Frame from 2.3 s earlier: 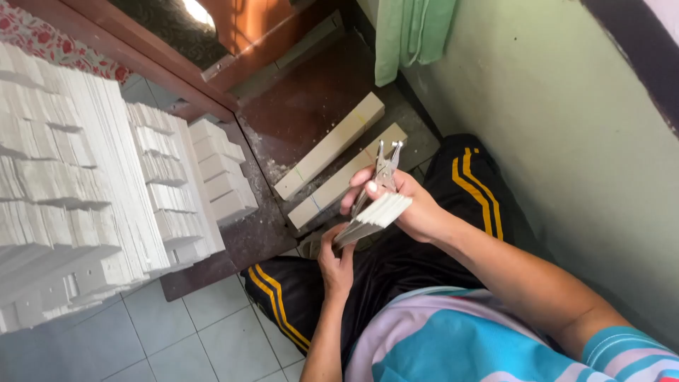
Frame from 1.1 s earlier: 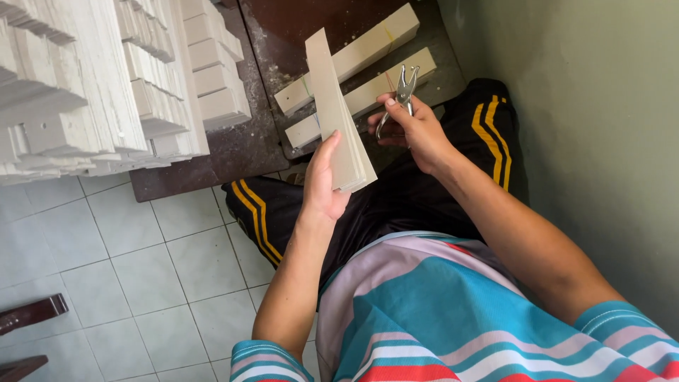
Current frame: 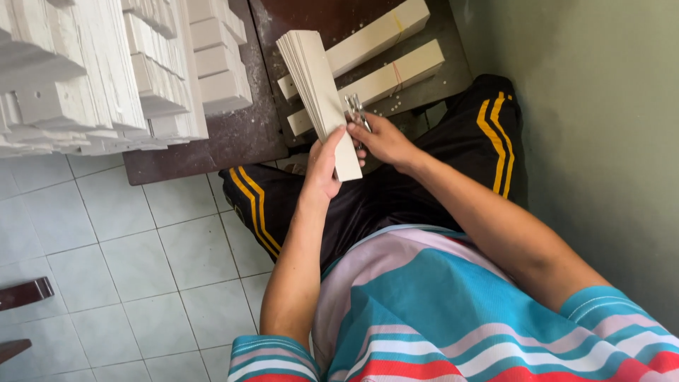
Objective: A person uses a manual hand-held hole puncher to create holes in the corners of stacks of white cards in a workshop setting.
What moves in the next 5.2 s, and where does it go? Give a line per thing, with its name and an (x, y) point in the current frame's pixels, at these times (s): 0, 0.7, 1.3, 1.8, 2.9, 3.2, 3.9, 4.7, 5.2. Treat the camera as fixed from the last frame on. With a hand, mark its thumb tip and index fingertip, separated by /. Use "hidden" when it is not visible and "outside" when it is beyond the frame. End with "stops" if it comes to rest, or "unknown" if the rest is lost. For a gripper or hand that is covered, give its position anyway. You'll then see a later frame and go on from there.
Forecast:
stack of long white card strips: (319, 101) (317, 90) (325, 101) (325, 99) (326, 96) (326, 94) (326, 95) (328, 93) (330, 87)
metal hand-held hole puncher: (356, 115) (342, 89) (412, 122) (416, 153) (402, 140) (420, 143) (406, 151) (399, 142) (411, 150)
left hand: (347, 124)/(350, 133) (340, 114)/(356, 120) (359, 132)/(365, 126) (363, 122)/(356, 117) (368, 121)/(354, 117) (369, 113)/(355, 111) (362, 123)/(351, 122) (368, 119)/(354, 116) (363, 113)/(354, 109)
right hand: (351, 123)/(350, 129) (332, 106)/(340, 114) (401, 136)/(405, 137) (419, 163)/(424, 169) (407, 153)/(418, 154) (413, 151)/(423, 166) (403, 163)/(406, 169) (399, 154)/(406, 152) (407, 159)/(421, 170)

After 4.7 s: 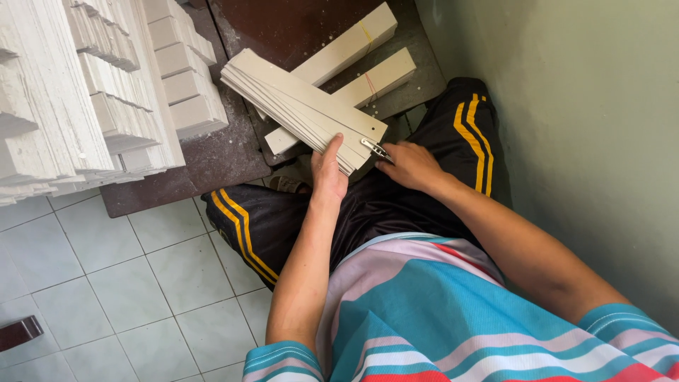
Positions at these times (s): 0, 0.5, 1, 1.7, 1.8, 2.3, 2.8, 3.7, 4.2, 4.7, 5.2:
metal hand-held hole puncher: (378, 151) (391, 158) (387, 162) (372, 160) (373, 159) (377, 154) (387, 152) (371, 157) (379, 147) (389, 158) (381, 164)
right hand: (379, 164)/(387, 160) (388, 167)/(403, 177) (389, 175)/(392, 180) (369, 178)/(369, 177) (370, 176)/(369, 174) (378, 169)/(376, 165) (384, 164)/(387, 170) (369, 174)/(368, 173) (386, 160)/(393, 155) (385, 167)/(394, 176) (378, 177)/(381, 181)

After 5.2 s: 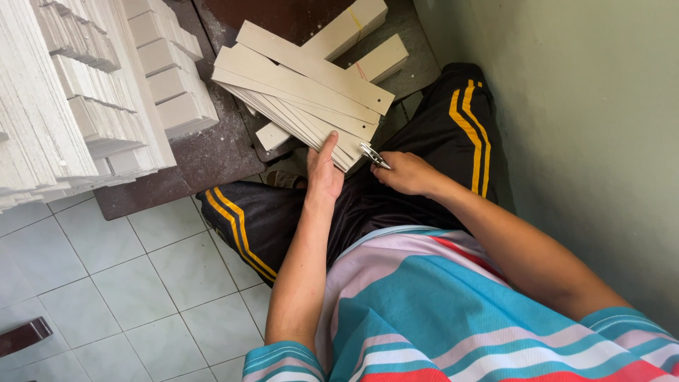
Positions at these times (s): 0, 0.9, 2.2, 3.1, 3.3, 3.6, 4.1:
right hand: (373, 171)/(377, 175) (373, 164)/(376, 165) (367, 173)/(365, 170) (380, 167)/(393, 173) (378, 170)/(382, 176) (367, 170)/(371, 176) (372, 168)/(371, 163)

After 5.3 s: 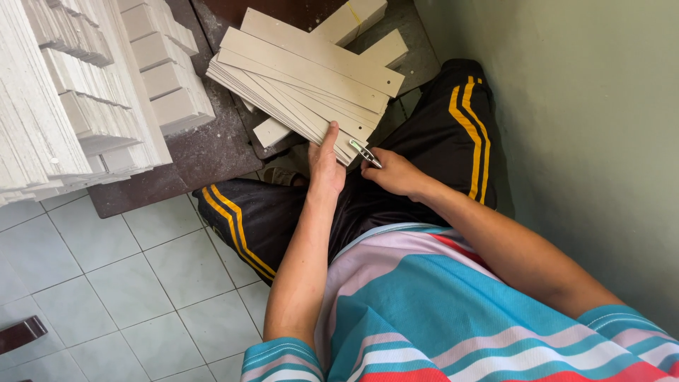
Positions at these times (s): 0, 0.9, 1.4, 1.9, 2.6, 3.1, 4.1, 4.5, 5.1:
left hand: (336, 124)/(325, 123) (326, 120)/(324, 118) (328, 134)/(321, 132) (329, 130)/(320, 128) (336, 128)/(322, 126) (337, 121)/(323, 123) (335, 125)/(324, 124) (324, 122)/(320, 118) (326, 140)/(318, 139)
right hand: (363, 171)/(363, 169) (377, 163)/(393, 172) (377, 166)/(383, 171) (365, 172)/(368, 176) (372, 158)/(382, 153) (369, 169)/(379, 175) (372, 159)/(383, 158) (373, 166)/(388, 169) (370, 169)/(376, 176)

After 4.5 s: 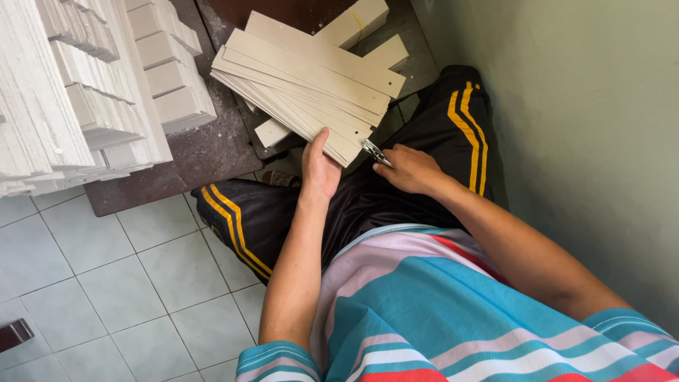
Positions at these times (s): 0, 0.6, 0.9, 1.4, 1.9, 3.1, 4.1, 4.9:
metal hand-held hole puncher: (378, 153) (373, 157) (364, 153) (368, 149) (375, 144) (371, 145) (374, 157) (362, 155)
left hand: (327, 122)/(323, 118) (328, 141)/(319, 140) (329, 138)/(320, 135) (338, 130)/(325, 126) (341, 126)/(326, 126) (337, 124)/(329, 125) (325, 138)/(320, 137) (329, 132)/(323, 130)
right hand: (375, 167)/(389, 171) (372, 170)/(377, 176) (365, 167)/(369, 171) (369, 167)/(366, 163) (377, 158)/(382, 160) (377, 159)/(385, 156) (376, 169)/(385, 175) (358, 173)/(362, 170)

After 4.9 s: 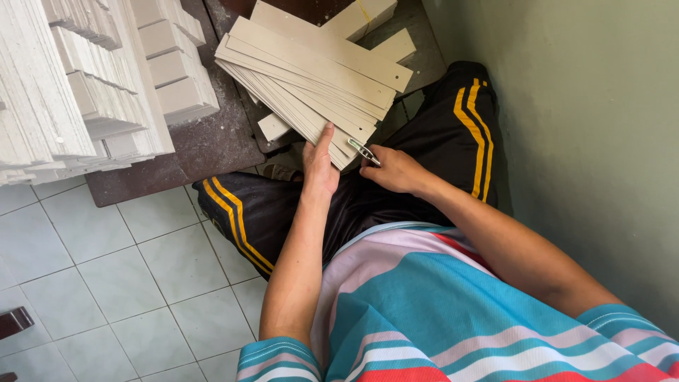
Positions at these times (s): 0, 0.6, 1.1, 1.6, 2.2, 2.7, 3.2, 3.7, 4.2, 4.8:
metal hand-held hole puncher: (365, 152) (372, 141) (371, 156) (366, 153) (377, 144) (376, 151) (377, 151) (367, 151) (371, 146) (385, 144)
left hand: (332, 127)/(325, 126) (339, 124)/(329, 123) (337, 121)/(326, 124) (333, 116)/(328, 116) (339, 118)/(331, 118) (328, 128)/(326, 125) (326, 129)/(325, 127) (332, 123)/(329, 122) (337, 125)/(330, 121) (328, 114)/(329, 111)
right hand: (361, 170)/(364, 167) (376, 156)/(385, 157) (367, 169)/(373, 177) (361, 170)/(362, 168) (379, 160)/(379, 160) (380, 164)/(388, 169) (378, 164)/(382, 167) (366, 168)/(366, 169) (372, 163)/(368, 160) (381, 156)/(393, 164)

